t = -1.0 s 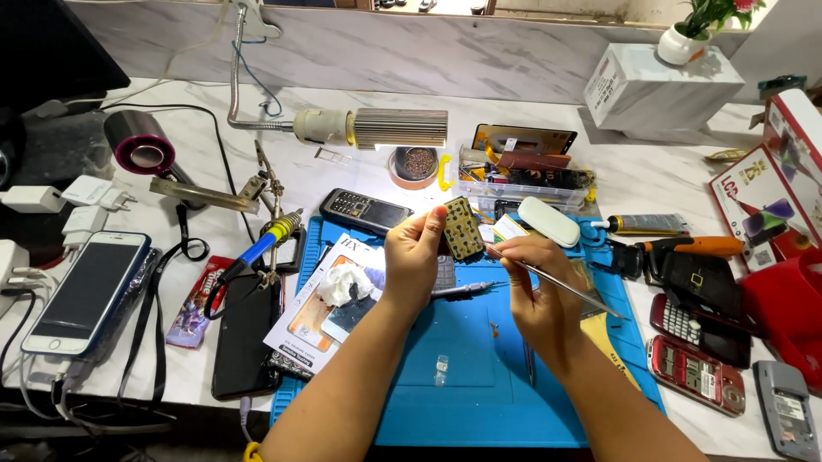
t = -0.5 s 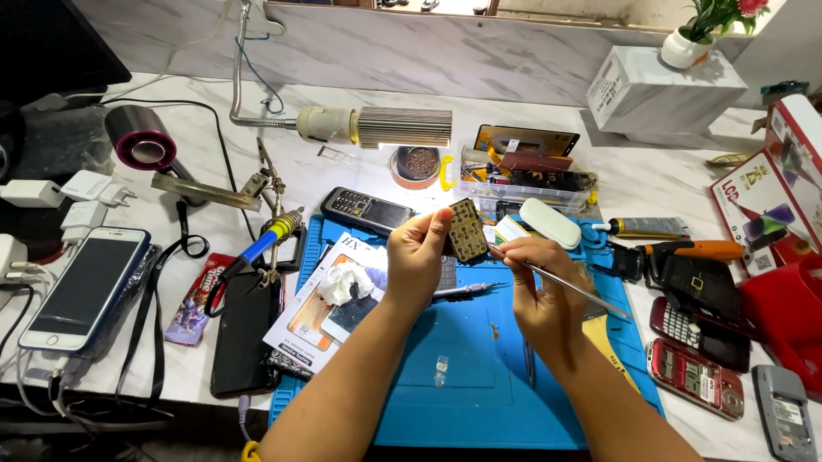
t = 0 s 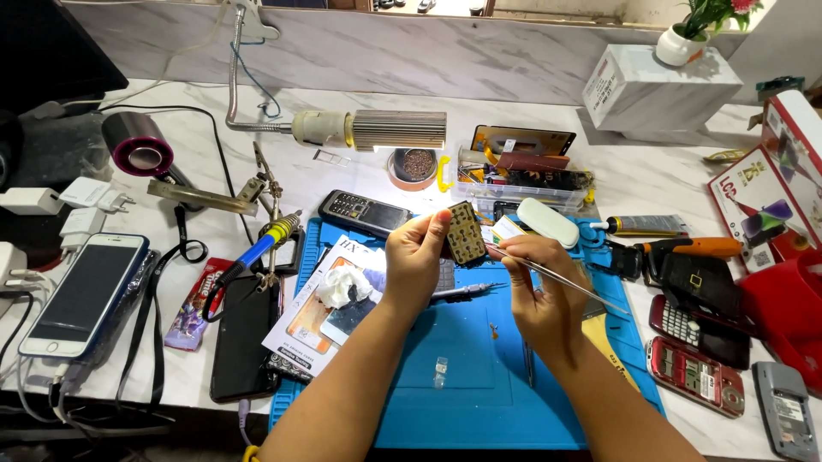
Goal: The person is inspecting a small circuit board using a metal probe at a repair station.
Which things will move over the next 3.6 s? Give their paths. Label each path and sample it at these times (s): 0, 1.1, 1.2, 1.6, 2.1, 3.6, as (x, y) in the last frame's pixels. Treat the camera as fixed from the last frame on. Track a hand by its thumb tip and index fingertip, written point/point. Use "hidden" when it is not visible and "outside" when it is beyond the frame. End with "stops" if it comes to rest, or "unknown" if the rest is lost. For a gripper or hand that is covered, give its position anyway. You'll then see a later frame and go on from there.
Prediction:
small keypad circuit board: (464, 234) (470, 239) (472, 241) (473, 243) (472, 243) (482, 254)
left hand: (446, 212)/(460, 214) (456, 216)/(465, 216) (454, 220)/(462, 220) (458, 219)/(466, 217) (456, 219)/(467, 217) (472, 233)/(484, 234)
right hand: (505, 257)/(508, 255) (506, 252)/(508, 250) (508, 252)/(509, 252) (507, 253)/(508, 256) (505, 252)/(506, 256) (523, 243)/(523, 247)

